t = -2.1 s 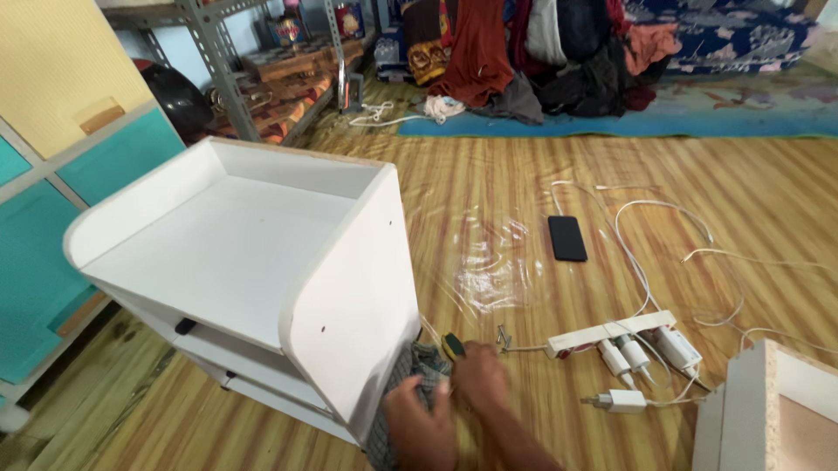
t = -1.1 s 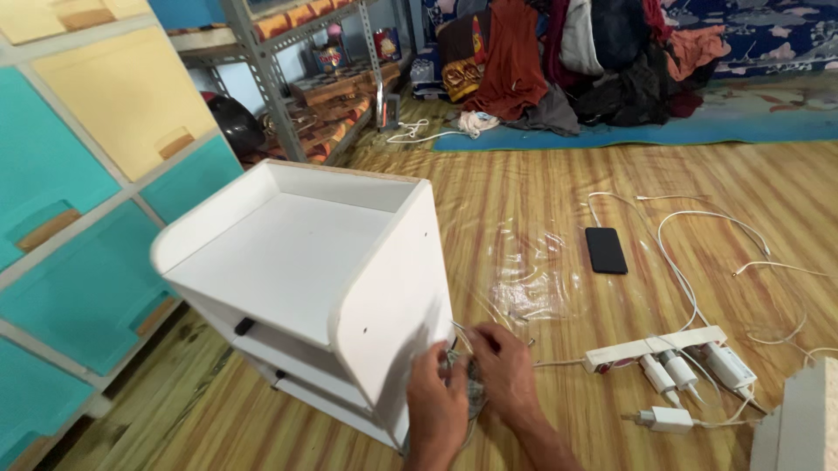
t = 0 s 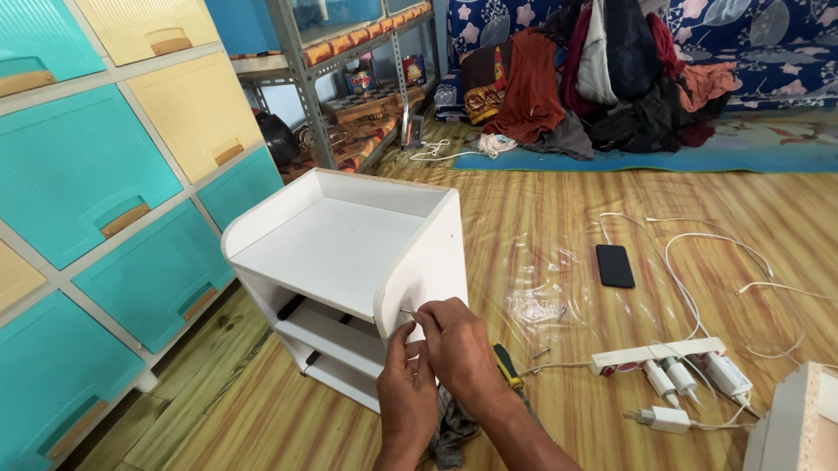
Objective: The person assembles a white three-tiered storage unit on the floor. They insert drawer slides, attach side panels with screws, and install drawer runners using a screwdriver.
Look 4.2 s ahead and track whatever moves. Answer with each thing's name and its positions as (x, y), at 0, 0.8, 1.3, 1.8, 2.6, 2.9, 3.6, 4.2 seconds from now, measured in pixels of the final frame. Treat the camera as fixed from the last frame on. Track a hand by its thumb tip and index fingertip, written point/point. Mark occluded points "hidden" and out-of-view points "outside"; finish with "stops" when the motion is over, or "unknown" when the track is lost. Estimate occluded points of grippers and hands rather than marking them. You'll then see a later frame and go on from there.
long silver screw: (409, 311) (412, 319) (390, 323) (392, 328) (390, 327) (394, 323) (390, 321) (387, 326)
left hand: (427, 356)/(413, 326) (404, 322)/(404, 320) (379, 332)/(388, 328) (359, 306)/(375, 315) (358, 298)/(377, 314) (359, 302)/(380, 312) (352, 299)/(378, 308) (360, 298)/(382, 302)
right hand: (419, 316)/(423, 314) (420, 324)/(421, 320) (399, 336)/(400, 328) (400, 336)/(400, 326) (392, 330)/(397, 333) (399, 320)/(399, 328) (397, 319)/(402, 349) (389, 330)/(397, 344)

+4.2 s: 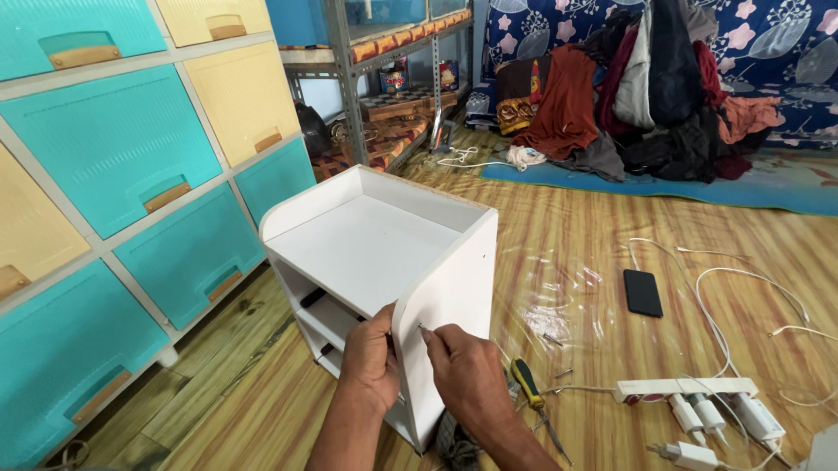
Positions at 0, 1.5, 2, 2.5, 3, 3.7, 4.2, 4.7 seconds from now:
left hand: (397, 299)/(418, 306) (365, 310)/(397, 316) (370, 309)/(403, 314) (361, 304)/(396, 322) (376, 313)/(403, 314) (373, 306)/(403, 318) (372, 306)/(404, 318) (374, 319)/(404, 322)
right hand: (426, 334)/(431, 349) (410, 347)/(413, 340) (419, 338)/(420, 344) (415, 332)/(410, 352) (409, 326)/(412, 350) (410, 341)/(415, 345) (416, 338)/(421, 343) (422, 337)/(428, 353)

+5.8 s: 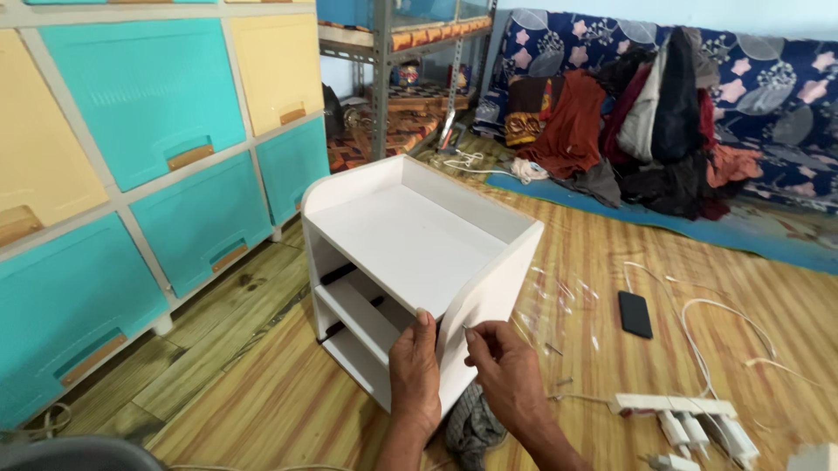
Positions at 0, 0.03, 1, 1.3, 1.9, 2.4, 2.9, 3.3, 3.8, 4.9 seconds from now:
long silver screw: (466, 330) (466, 329) hidden hidden hidden hidden hidden hidden (522, 326) (507, 325)
left hand: (418, 313)/(444, 334) (418, 312)/(443, 335) (462, 314)/(486, 340) (468, 313)/(494, 333) (469, 313)/(498, 326) (470, 313)/(500, 337) (478, 315)/(501, 344) (489, 318)/(501, 344) (467, 307)/(481, 355) (468, 310)/(486, 349)
right hand: (469, 333)/(468, 340) (469, 333)/(468, 339) (516, 324)/(509, 326) (518, 322)/(511, 327) (525, 318)/(510, 324) (534, 316)/(514, 326) (532, 315)/(518, 326) (529, 324)/(520, 327) (524, 332)/(521, 325) (510, 332)/(517, 335)

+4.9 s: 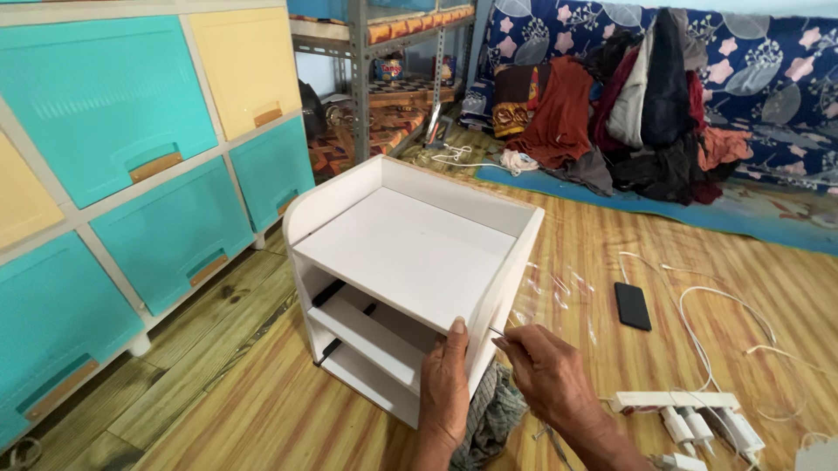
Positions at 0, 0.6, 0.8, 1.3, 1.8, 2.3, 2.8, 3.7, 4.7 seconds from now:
white three-tiered storage unit: (409, 284) (413, 283) (413, 284) (413, 283) (414, 285) (411, 278) (412, 270) (424, 280) (424, 273)
long silver screw: (498, 332) (499, 332) (496, 328) (496, 328) (500, 328) (492, 331) (493, 332) (517, 326) (517, 326)
left hand: (455, 320)/(477, 359) (456, 324)/(473, 365) (456, 323)/(481, 351) (456, 323)/(482, 347) (455, 319)/(481, 333) (467, 318)/(487, 322) (511, 358)/(501, 324) (497, 363)/(485, 359) (570, 377)/(560, 379)
right hand: (501, 341)/(509, 342) (514, 318)/(506, 361) (502, 334)/(498, 344) (504, 320)/(499, 353) (506, 319)/(500, 358) (498, 328)/(485, 349) (506, 324)/(496, 356) (504, 364)/(497, 372) (554, 373)/(549, 374)

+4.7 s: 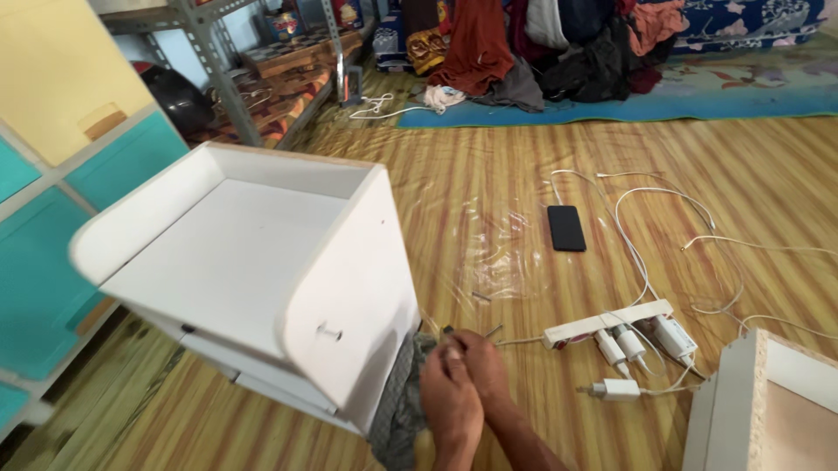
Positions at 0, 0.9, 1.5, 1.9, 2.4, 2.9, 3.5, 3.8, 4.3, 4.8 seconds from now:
long silver screw: (492, 332) (481, 330) (411, 216) (393, 218) (401, 213) hidden hidden hidden hidden hidden
left hand: (453, 348)/(453, 347) (479, 332)/(472, 327) (448, 228)/(424, 216) (430, 232)/(398, 221) (422, 222)/(384, 212) (413, 230)/(400, 229) (398, 249)/(392, 230) (378, 239)/(371, 229) (342, 250)/(323, 241) (273, 264)/(299, 301)
right hand: (451, 340)/(451, 340) (481, 332)/(491, 319) (423, 223)/(418, 221) (405, 225)/(401, 223) (393, 236)/(394, 222) (398, 231)/(402, 230) (380, 224)/(387, 222) (383, 216)/(390, 223) (392, 192)/(399, 220) (384, 193)/(395, 217)

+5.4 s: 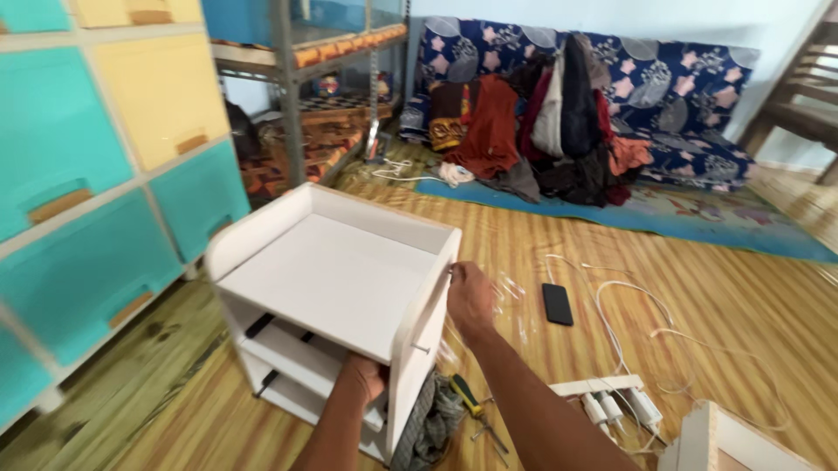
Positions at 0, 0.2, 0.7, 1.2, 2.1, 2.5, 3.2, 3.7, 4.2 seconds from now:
long silver screw: (449, 271) (452, 276) (452, 268) (449, 278) (460, 287) stops
left hand: (384, 329)/(396, 327) (388, 295)/(401, 292) (398, 283)/(411, 278) stops
right hand: (457, 267)/(454, 271) (457, 280)/(455, 270) (458, 273)/(458, 273) (453, 287)/(452, 283) (465, 273)/(465, 284) (466, 270)/(463, 293) (457, 282)/(459, 285) stops

